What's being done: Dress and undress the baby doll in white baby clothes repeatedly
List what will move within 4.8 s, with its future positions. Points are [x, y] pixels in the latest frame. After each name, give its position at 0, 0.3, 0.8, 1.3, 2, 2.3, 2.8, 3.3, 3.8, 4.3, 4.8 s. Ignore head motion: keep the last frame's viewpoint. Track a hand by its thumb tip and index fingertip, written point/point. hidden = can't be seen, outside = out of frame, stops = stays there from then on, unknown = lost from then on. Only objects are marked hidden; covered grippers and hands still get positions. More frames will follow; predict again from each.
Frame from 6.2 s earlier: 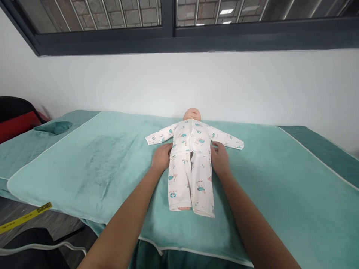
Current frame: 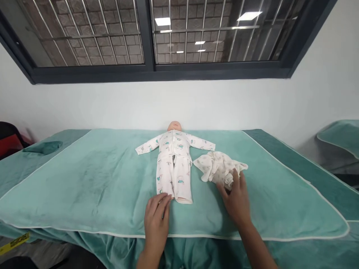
left hand: [168, 205]/[172, 196] [167, 201]/[172, 195] [159, 151]/[162, 150] [171, 134]/[177, 130] [170, 134]/[176, 130] [170, 133]/[177, 130] [172, 138]/[175, 135] stops
right hand: [219, 185]/[234, 171] [218, 214]/[230, 197] [189, 162]/[191, 154] [174, 132]/[177, 133] [177, 131]/[177, 133] [179, 129]/[179, 132] [178, 132]/[180, 134] [176, 138]/[176, 138] [178, 137]/[178, 138] stops

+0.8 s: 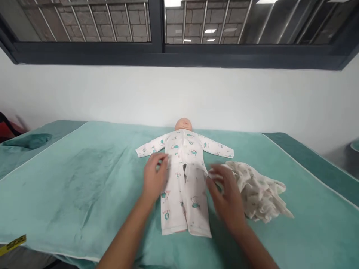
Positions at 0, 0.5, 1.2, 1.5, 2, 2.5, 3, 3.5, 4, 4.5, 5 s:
left hand: [167, 158]/[170, 157] [179, 134]/[187, 129] [179, 133]/[186, 128] [179, 133]/[187, 128] [183, 139]/[186, 136] [181, 140]/[187, 136] [181, 141]/[187, 136] [180, 142]/[187, 138] [181, 141]/[187, 137] [188, 147]/[187, 146] [186, 145]/[186, 146]
right hand: [210, 179]/[211, 167] [183, 132]/[187, 132] [187, 130]/[187, 133] [190, 128]/[190, 131] [189, 132]/[191, 134] [187, 140]/[187, 140] [190, 139]/[189, 140] [190, 138]/[189, 139] [192, 137]/[191, 138] [190, 135]/[193, 138] [186, 148]/[192, 149]

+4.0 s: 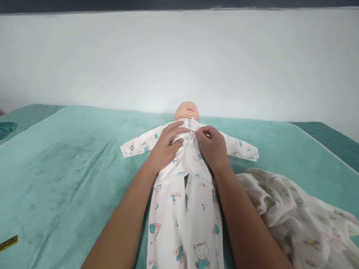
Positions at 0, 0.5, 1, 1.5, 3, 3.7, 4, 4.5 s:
white baby shirt with teal print: [187, 152] [188, 152] [188, 152] [188, 151] [201, 138] [163, 139] [159, 139] [157, 144]
left hand: [182, 141]/[191, 134] [192, 152]/[190, 150] [189, 149]/[189, 150] [190, 153]/[190, 151] [132, 130]/[129, 130] [164, 133]/[162, 128] [152, 133]/[155, 130] [150, 133]/[153, 130]
right hand: [198, 134]/[198, 136] [197, 133]/[201, 136] [190, 154]/[199, 156] [196, 155]/[200, 157] [218, 148]/[221, 149] [195, 138]/[191, 132] [166, 133]/[165, 129] [158, 140]/[159, 139]

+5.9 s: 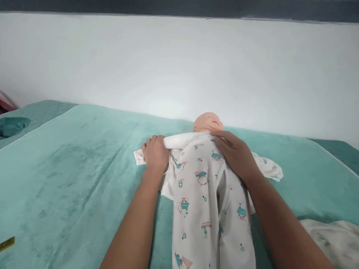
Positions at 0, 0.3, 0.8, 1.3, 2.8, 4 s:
baby doll: [209, 157] [207, 155] [206, 156] [201, 154] [189, 153] [191, 151]
white baby shirt with teal print: [171, 168] [244, 165] [244, 172] [244, 172] [238, 174] [239, 186]
white baby pants with teal print: [212, 205] [212, 205] [212, 205] [212, 205] [212, 205] [208, 243]
left hand: [160, 146]/[164, 143] [161, 149]/[164, 143] [244, 156]/[235, 152] [235, 156]/[233, 154] [227, 139]/[223, 130] [186, 168]/[178, 172]
right hand: [217, 140]/[210, 135] [242, 153]/[236, 143] [244, 150]/[240, 144] [245, 148]/[240, 145] [246, 138]/[243, 136] [223, 163]/[232, 171]

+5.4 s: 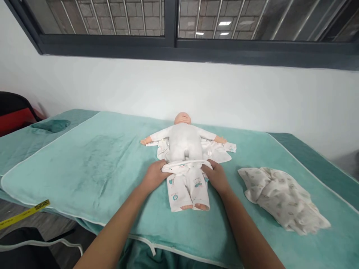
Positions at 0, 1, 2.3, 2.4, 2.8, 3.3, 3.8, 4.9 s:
white baby pants with teal print: [188, 183] [194, 193] [193, 178] [187, 166] [167, 179] [171, 223] [176, 178] [158, 187]
left hand: [173, 171]/[168, 172] [188, 208]/[187, 187] [170, 109]/[158, 112] [156, 76]/[146, 88] [165, 133]/[146, 123] [138, 194]/[128, 188] [146, 125]/[135, 136] [167, 152]/[169, 150]
right hand: [200, 165]/[206, 171] [198, 210]/[205, 198] [230, 87]/[221, 101] [210, 108]/[205, 96] unknown

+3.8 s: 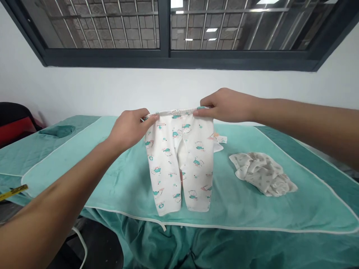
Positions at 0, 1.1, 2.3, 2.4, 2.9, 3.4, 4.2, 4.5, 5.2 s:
baby doll: hidden [182, 135] [140, 126] [141, 127] [140, 130] stops
white baby shirt with teal print: [218, 143] [218, 143] [218, 143] [218, 143] [172, 129] [197, 131] [216, 140] [225, 150] [202, 129]
white baby pants with teal print: [181, 158] [164, 177] [159, 172] [159, 172] [159, 172] [173, 169] [178, 172] [177, 171] [182, 152]
left hand: [157, 118]/[148, 127] [170, 144]/[171, 143] [133, 127]/[137, 131] [132, 129]/[134, 132] [149, 167]/[158, 163] [181, 145]/[183, 143] [180, 139]/[177, 136] [174, 145]/[171, 142] [184, 145]/[176, 125]
right hand: [194, 113]/[208, 119] [181, 128]/[187, 124] [144, 116]/[145, 116] [150, 117]/[152, 121] [189, 138]/[192, 140] [195, 144]/[196, 146] [226, 127]/[209, 120] [225, 137]/[210, 133] [186, 134]/[181, 126]

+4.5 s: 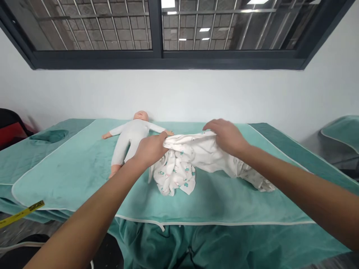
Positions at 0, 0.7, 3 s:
white baby shirt with teal print: [205, 152] [191, 129] hidden
white baby pants with teal print: [174, 171] [178, 153] hidden
left hand: [169, 145]/[166, 143] [178, 145]/[169, 125] unknown
right hand: [219, 135]/[204, 133] [180, 134]/[174, 126] [205, 173]/[202, 173]

